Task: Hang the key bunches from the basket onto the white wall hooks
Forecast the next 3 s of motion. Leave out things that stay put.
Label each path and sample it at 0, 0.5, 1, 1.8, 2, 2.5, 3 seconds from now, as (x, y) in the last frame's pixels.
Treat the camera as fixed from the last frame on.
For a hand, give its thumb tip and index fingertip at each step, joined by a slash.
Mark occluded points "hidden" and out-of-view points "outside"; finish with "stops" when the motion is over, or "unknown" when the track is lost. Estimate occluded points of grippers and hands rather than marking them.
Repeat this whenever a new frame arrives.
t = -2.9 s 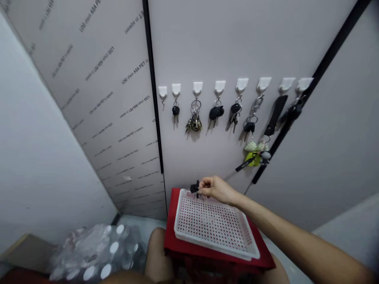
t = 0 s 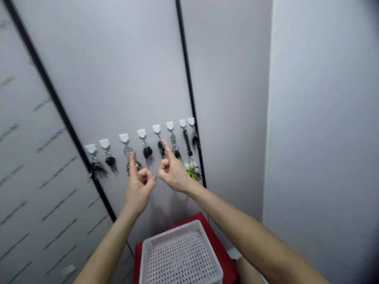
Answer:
black and silver key bunch: (97, 169) (95, 170) (89, 157) (108, 159) (89, 136) (161, 250) hidden
brass key bunch: (133, 164) (133, 164) (133, 164) (133, 164) (131, 147) (180, 263) (188, 244)
keys with wide black fob: (147, 152) (147, 152) (144, 140) (122, 156) (108, 132) (168, 244) (178, 242)
left hand: (155, 172)/(132, 150) (104, 172)/(92, 162) (81, 160)/(84, 156) (106, 158)/(110, 154) (89, 141)/(95, 136) (160, 258)/(167, 245) (163, 154)/(154, 150)
right hand: (161, 171)/(164, 141) (148, 164)/(149, 152) (140, 141)/(143, 142) (117, 155)/(119, 155) (108, 130)/(112, 133) (173, 251)/(170, 247) (172, 146)/(174, 144)

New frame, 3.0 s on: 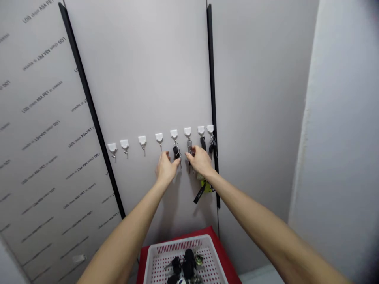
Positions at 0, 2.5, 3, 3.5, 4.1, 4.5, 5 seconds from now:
lanyard keychain with neon tag: (205, 181) (205, 150) (210, 159) (207, 151) (197, 279) (202, 276) (202, 276)
right hand: (188, 153)/(190, 150) (210, 121)/(209, 120) (203, 129)/(203, 128) (208, 122)/(207, 121) (199, 264)/(193, 264) (199, 178)/(200, 199) (198, 171)/(199, 193)

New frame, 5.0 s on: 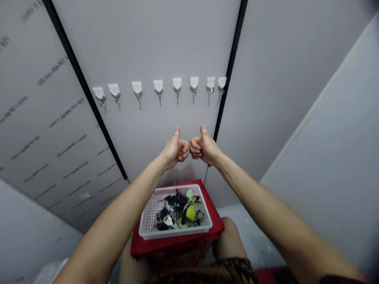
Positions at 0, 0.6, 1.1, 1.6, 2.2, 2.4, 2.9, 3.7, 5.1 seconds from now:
lanyard keychain with neon tag: (191, 211) (191, 211) (191, 211) (191, 211) (191, 211) (191, 211) (191, 211) (190, 211) (208, 140)
keys with oval black fob: hidden hidden (180, 184) (186, 181) (218, 114) (220, 103) (218, 106) stops
left hand: (177, 129)/(184, 152) (176, 205)/(180, 198) (177, 192)/(181, 185) (187, 169)/(185, 174) (211, 121)/(210, 114) (206, 130)/(206, 125) (176, 192)/(178, 189) (183, 211)/(184, 208) (186, 189)/(188, 190)
right hand: (202, 126)/(199, 149) (186, 206)/(185, 200) (184, 183)/(184, 187) (192, 176)/(188, 169) (227, 101)/(227, 104) (227, 90)/(227, 93) (199, 165)/(194, 163) (189, 206)/(189, 205) (210, 100)/(209, 109)

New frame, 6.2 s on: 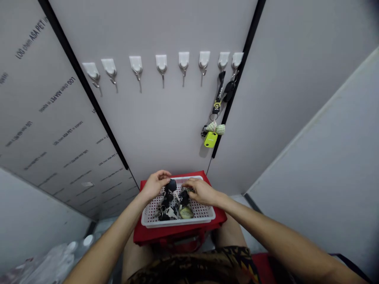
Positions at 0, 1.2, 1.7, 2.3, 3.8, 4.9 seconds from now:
keys with wide black fob: (171, 186) (199, 90) (202, 90) stops
black key with metal clip chain: hidden hidden (180, 197) (179, 199) (183, 90) (181, 98)
left hand: (171, 180)/(171, 177) (189, 96)/(189, 90) (178, 154)/(180, 151) (174, 201)/(176, 200) (184, 105)/(185, 90) (176, 200)/(178, 195)
right hand: (190, 193)/(182, 191) (210, 72)/(206, 80) (206, 114)/(203, 105) (183, 204)/(179, 196) (185, 75)/(185, 76) (181, 195)/(180, 195)

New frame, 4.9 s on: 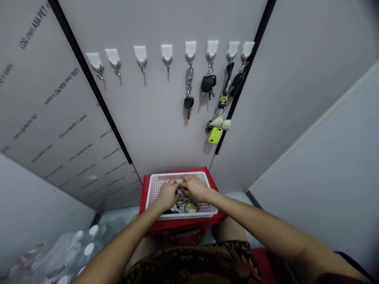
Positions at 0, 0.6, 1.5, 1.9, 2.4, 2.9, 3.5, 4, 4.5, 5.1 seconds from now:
small black-headed key bunch: hidden hidden hidden hidden (156, 147) (141, 82) (145, 86) stops
brass key bunch: hidden (176, 154) (169, 104) stops
black-headed keys on ring: hidden hidden hidden hidden hidden hidden hidden hidden (159, 205) (123, 97)
left hand: (179, 195)/(181, 190) (179, 147)/(183, 149) (167, 133)/(166, 123) (162, 193)/(167, 187) (159, 148)/(162, 148) (142, 81)/(142, 86) (153, 178)/(157, 175) (156, 190)/(160, 186) (154, 191)/(159, 188) (118, 87)/(123, 92)
right hand: (184, 190)/(183, 191) (180, 132)/(180, 136) (178, 117)/(173, 110) (178, 188)/(177, 189) (158, 140)/(159, 145) (141, 68)/(139, 72) (168, 190)/(162, 192) (166, 208)/(158, 203) (164, 210)/(159, 214) (117, 73)/(112, 67)

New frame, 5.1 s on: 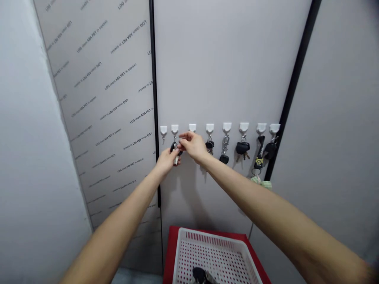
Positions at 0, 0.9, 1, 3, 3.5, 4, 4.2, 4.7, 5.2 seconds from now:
black and silver key bunch: (203, 276) (200, 277) (197, 282) hidden hidden hidden (164, 150) stops
left hand: (180, 149)/(181, 152) (190, 251)/(192, 246) (192, 257)/(193, 250) (233, 263)/(227, 260) outside outside/(241, 243) (256, 273)/(229, 223) (287, 189)/(242, 134) (270, 204)/(238, 159)
right hand: (181, 141)/(178, 138) outside/(202, 276) outside (213, 246)/(229, 266) unknown

